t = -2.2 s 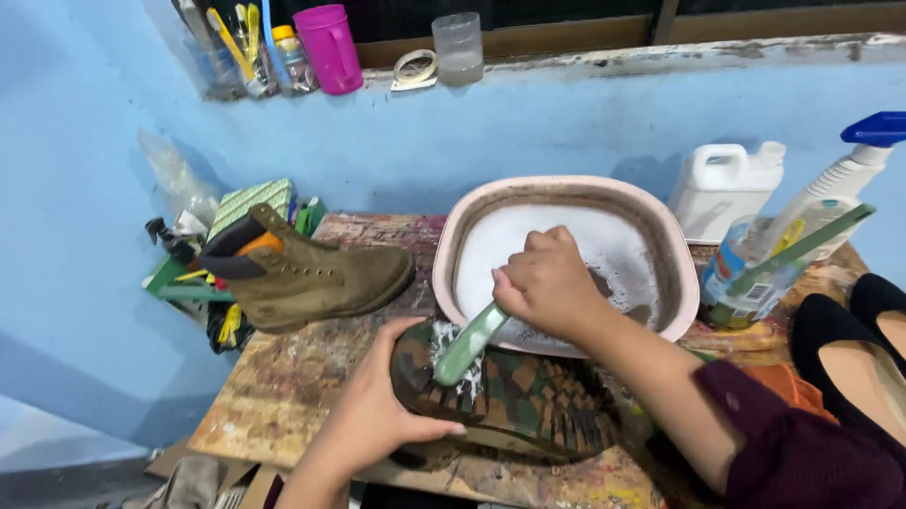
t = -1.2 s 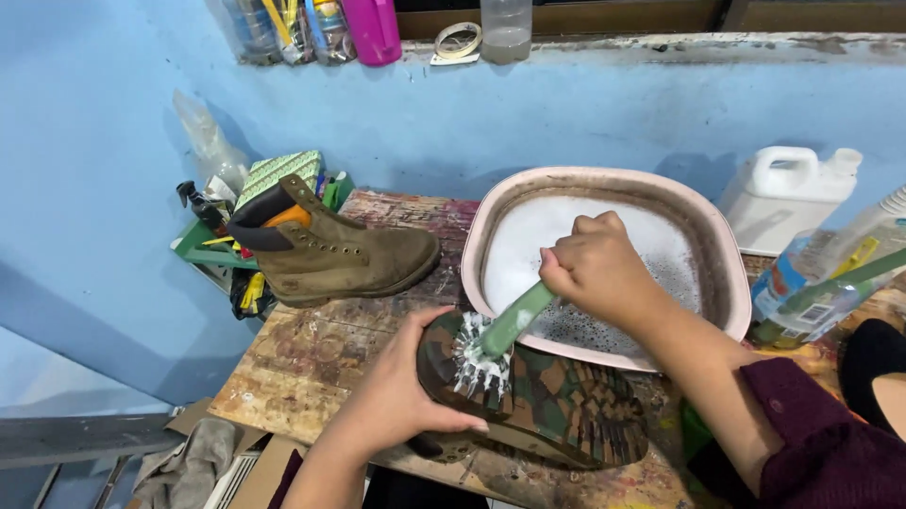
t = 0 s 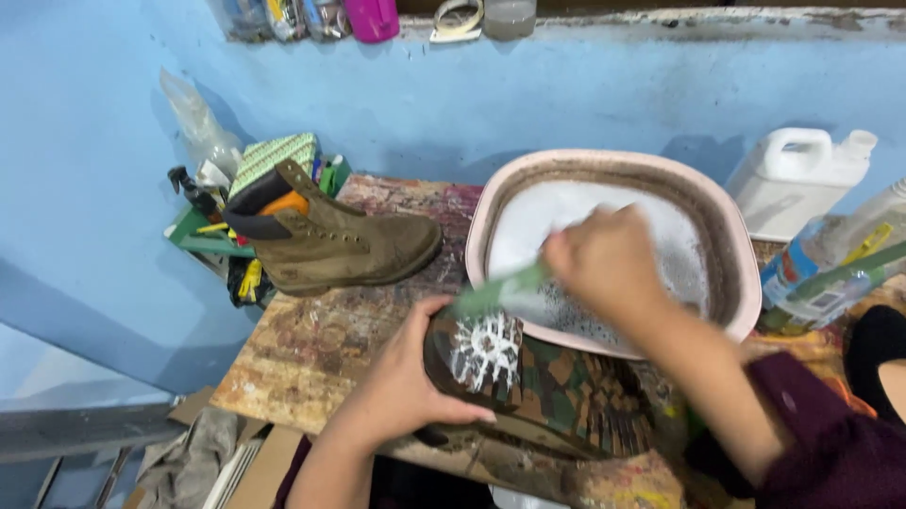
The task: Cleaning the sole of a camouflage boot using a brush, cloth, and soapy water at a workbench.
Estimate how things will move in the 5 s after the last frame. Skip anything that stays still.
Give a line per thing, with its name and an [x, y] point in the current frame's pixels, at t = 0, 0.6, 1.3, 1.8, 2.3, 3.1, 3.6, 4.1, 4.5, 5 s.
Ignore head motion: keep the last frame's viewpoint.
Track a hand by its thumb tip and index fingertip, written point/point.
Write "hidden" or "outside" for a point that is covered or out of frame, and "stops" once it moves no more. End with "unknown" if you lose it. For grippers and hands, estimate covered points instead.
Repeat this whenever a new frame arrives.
green scrub brush: [512, 288] [534, 315] [588, 361] [578, 370] [683, 264] [889, 206] [769, 234] [640, 264] [531, 290] [542, 306]
left hand: [494, 419]/[449, 300] [486, 415]/[453, 299] [485, 415]/[450, 301] [484, 414]/[448, 300] [487, 416]/[448, 295] [485, 408]/[452, 298] [483, 407]/[449, 297] [484, 407]/[451, 291] [474, 412]/[450, 296] [475, 410]/[449, 298]
right hand: [559, 225]/[562, 284] [578, 267]/[598, 304] [654, 346]/[672, 387] [638, 355]/[657, 395] [697, 293]/[716, 268] outside [859, 253]/[876, 250] unknown

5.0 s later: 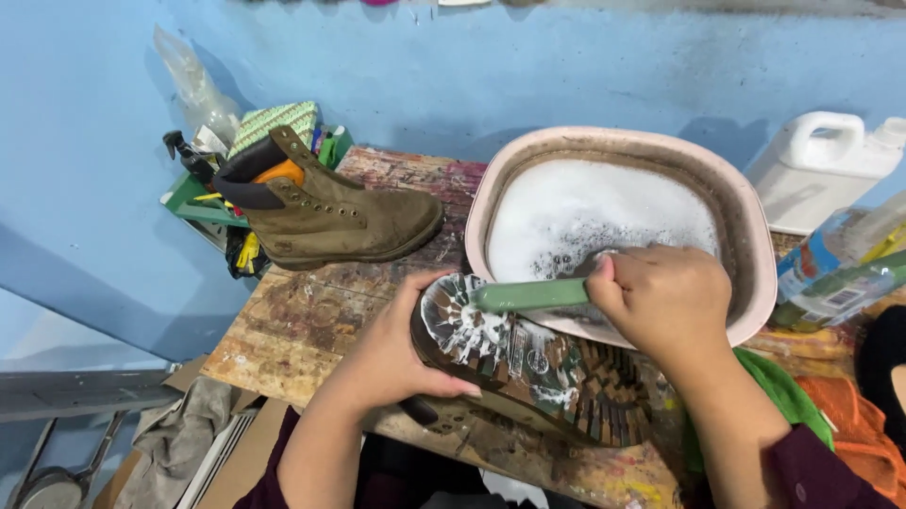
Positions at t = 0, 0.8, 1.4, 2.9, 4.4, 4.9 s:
green scrub brush: [544, 294] [527, 294] [542, 307] [519, 285] [538, 287] [555, 296]
right hand: [606, 264]/[616, 291] [592, 266]/[599, 298] [608, 266]/[618, 295] [589, 284]/[605, 336] [572, 238]/[597, 264] [576, 231]/[602, 249]

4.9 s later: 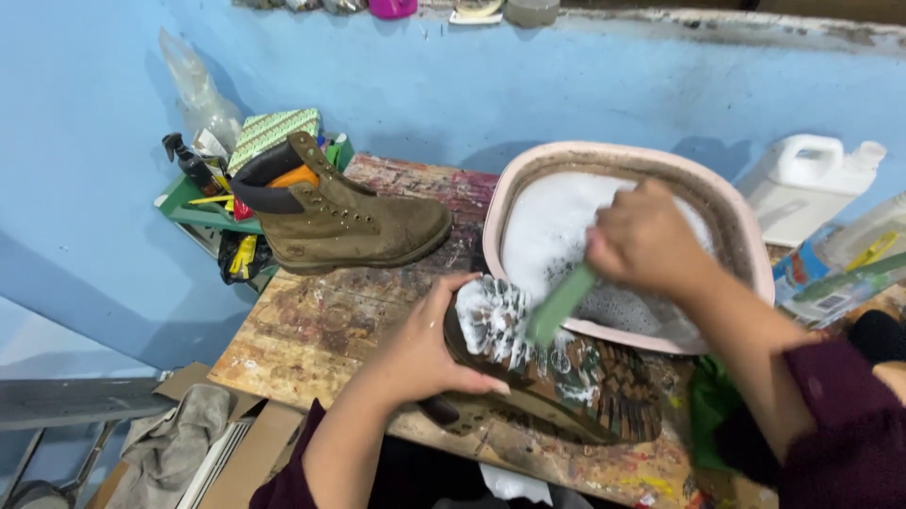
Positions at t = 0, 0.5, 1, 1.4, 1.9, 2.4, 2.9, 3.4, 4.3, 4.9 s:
green scrub brush: [566, 297] [563, 313] [563, 338] [554, 266] [550, 272] [564, 286] [572, 321] [562, 331] [531, 294] [567, 299]
left hand: [491, 405]/[468, 288] [493, 406]/[470, 289] [493, 403]/[470, 286] [496, 400]/[470, 284] [503, 389]/[471, 278] [500, 391]/[470, 279] [494, 403]/[472, 285] [499, 393]/[471, 282] stops
right hand: [588, 235]/[609, 253] [588, 245]/[609, 268] [583, 260]/[605, 282] [586, 227]/[604, 255] [585, 215]/[593, 263] [599, 231]/[612, 267] [597, 259]/[622, 288] [598, 257]/[607, 291] [579, 245]/[599, 291] [619, 262]/[633, 298]

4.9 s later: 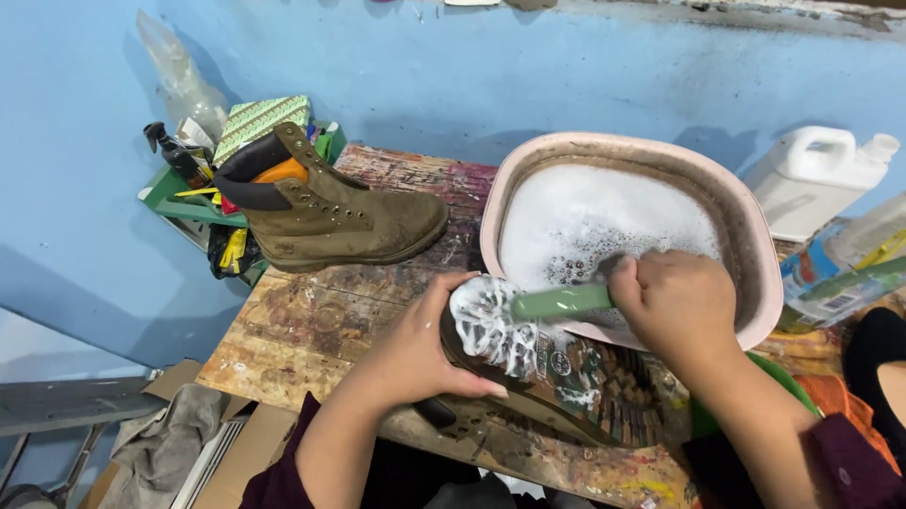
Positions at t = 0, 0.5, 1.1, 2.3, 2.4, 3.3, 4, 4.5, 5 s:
olive boot with camouflage sole: [546, 370] [546, 377] [549, 378] [549, 377] [549, 377] [542, 398] [479, 459] [532, 251] [515, 128]
green scrub brush: [572, 301] [572, 334] [575, 351] [728, 317] [745, 305] hidden [890, 209] stops
left hand: [497, 398]/[473, 281] [491, 405]/[468, 285] [491, 404]/[467, 285] [499, 399]/[467, 281] [497, 398]/[466, 280] [495, 457]/[458, 315] [330, 448]/[341, 422] [513, 322]/[554, 116] [533, 39]/outside
right hand: [628, 263]/[642, 300] [625, 287]/[643, 317] [619, 286]/[645, 312] [778, 318]/[729, 310] [808, 342]/[780, 316] outside outside/[589, 385] [586, 192]/[500, 317] [635, 137]/[642, 99]

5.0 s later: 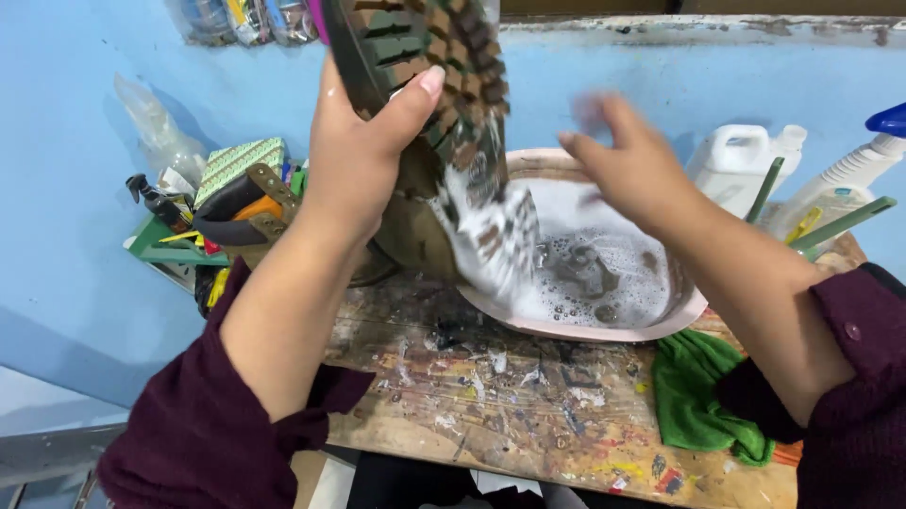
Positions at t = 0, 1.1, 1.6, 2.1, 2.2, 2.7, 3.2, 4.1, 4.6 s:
olive boot with camouflage sole: [439, 148] [475, 118] [474, 135] [476, 145] [477, 145] [489, 152] [492, 162] [445, 186] [462, 194]
left hand: [438, 80]/[406, 34] [505, 164]/[436, 85] [499, 188]/[435, 117] [505, 196]/[444, 123] [501, 196]/[438, 125] [516, 199]/[453, 129] [522, 211]/[461, 142] [462, 229]/[448, 189] [469, 239]/[465, 207]
right hand: [558, 146]/[561, 113] [593, 162]/[584, 186] [588, 189]/[581, 209] [591, 189]/[589, 206] [584, 226]/[591, 240] [586, 139]/[570, 165] [580, 146]/[572, 188] [592, 217]/[587, 236] [609, 157]/[605, 179]

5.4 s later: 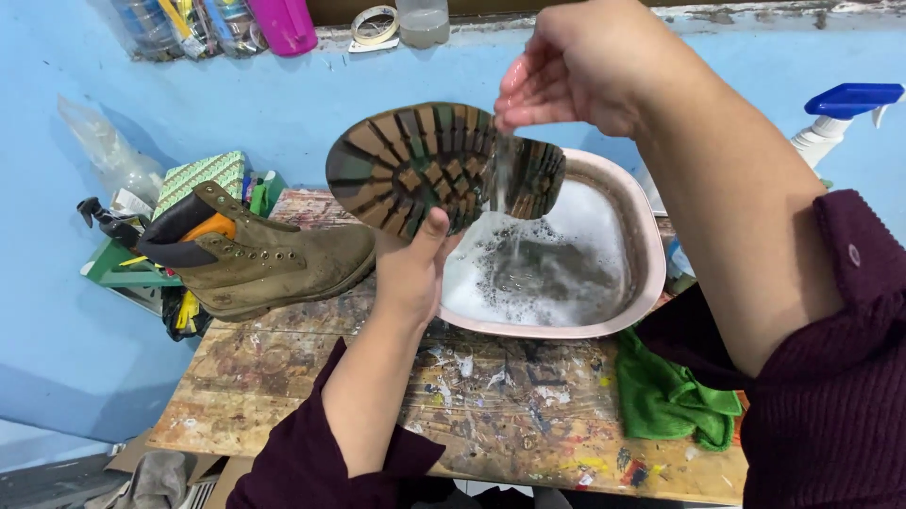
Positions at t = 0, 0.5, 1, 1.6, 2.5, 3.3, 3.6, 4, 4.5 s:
olive boot with camouflage sole: [442, 167] [434, 173] [428, 178] [436, 197] [471, 214] [417, 203] [423, 198] [392, 181] [406, 164]
green cloth: [671, 396] [671, 396] [671, 396] [671, 396] [671, 396] [770, 279] [668, 199] [498, 226] [466, 240]
left hand: [437, 207]/[406, 165] [416, 228]/[434, 201] [437, 209]/[395, 171] [455, 238]/[428, 185] [452, 263]/[452, 214] [398, 245]/[432, 237] [443, 259]/[487, 243] [382, 250]/[428, 213] [352, 279]/[431, 185]
right hand: [528, 52]/[507, 89] [577, 207]/[577, 222] [565, 166]/[561, 188] [594, 251]/[591, 259] [667, 323]/[684, 309] [866, 286]/[820, 253] [630, 272]/[709, 254] [465, 291]/[436, 255] [442, 314]/[433, 270]

